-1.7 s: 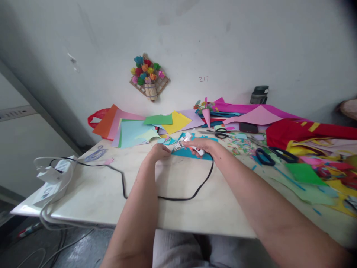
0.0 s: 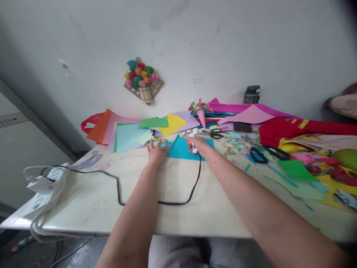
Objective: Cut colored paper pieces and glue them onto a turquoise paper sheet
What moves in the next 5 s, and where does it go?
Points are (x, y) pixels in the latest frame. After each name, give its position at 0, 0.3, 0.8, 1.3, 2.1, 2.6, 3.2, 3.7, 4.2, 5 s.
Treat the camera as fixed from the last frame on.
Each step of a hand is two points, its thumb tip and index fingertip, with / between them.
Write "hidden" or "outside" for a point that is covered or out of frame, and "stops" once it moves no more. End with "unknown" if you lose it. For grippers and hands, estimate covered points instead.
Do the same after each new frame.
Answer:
white hot glue gun: (192, 136) (188, 138) (185, 141) (187, 139) (191, 135) (192, 134) (194, 135) (193, 135) (193, 135) (197, 131)
right hand: (185, 136)/(187, 142) (182, 140)/(186, 147) (179, 145)/(186, 150) (180, 141)/(186, 147) (184, 137)/(187, 143) (185, 136)/(188, 142) (186, 137)/(188, 143) (185, 137)/(188, 143) (185, 137)/(188, 143) (189, 132)/(191, 138)

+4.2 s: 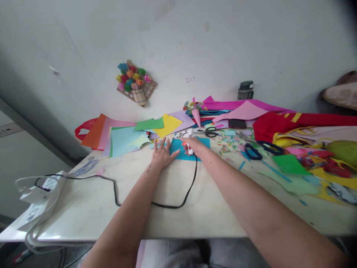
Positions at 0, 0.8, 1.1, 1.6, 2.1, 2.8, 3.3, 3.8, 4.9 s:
left hand: (179, 152)/(173, 142) (178, 144)/(174, 138) (178, 144)/(174, 139) (182, 145)/(176, 139) (177, 141)/(175, 136) (182, 144)/(178, 137) (179, 141)/(176, 137) (180, 139)/(177, 136) (174, 137)/(177, 133)

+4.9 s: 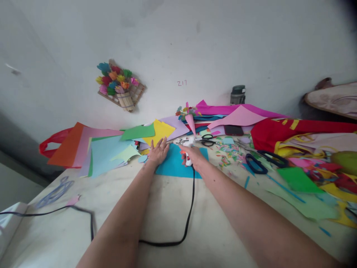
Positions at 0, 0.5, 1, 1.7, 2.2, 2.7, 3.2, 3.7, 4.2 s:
left hand: (168, 148)/(170, 142) (162, 147)/(164, 139) (167, 156)/(168, 150) (161, 158)/(164, 153) (164, 159)/(167, 154) (157, 154)/(158, 154) (163, 162)/(165, 158) (168, 166)/(168, 164) (155, 153)/(157, 152)

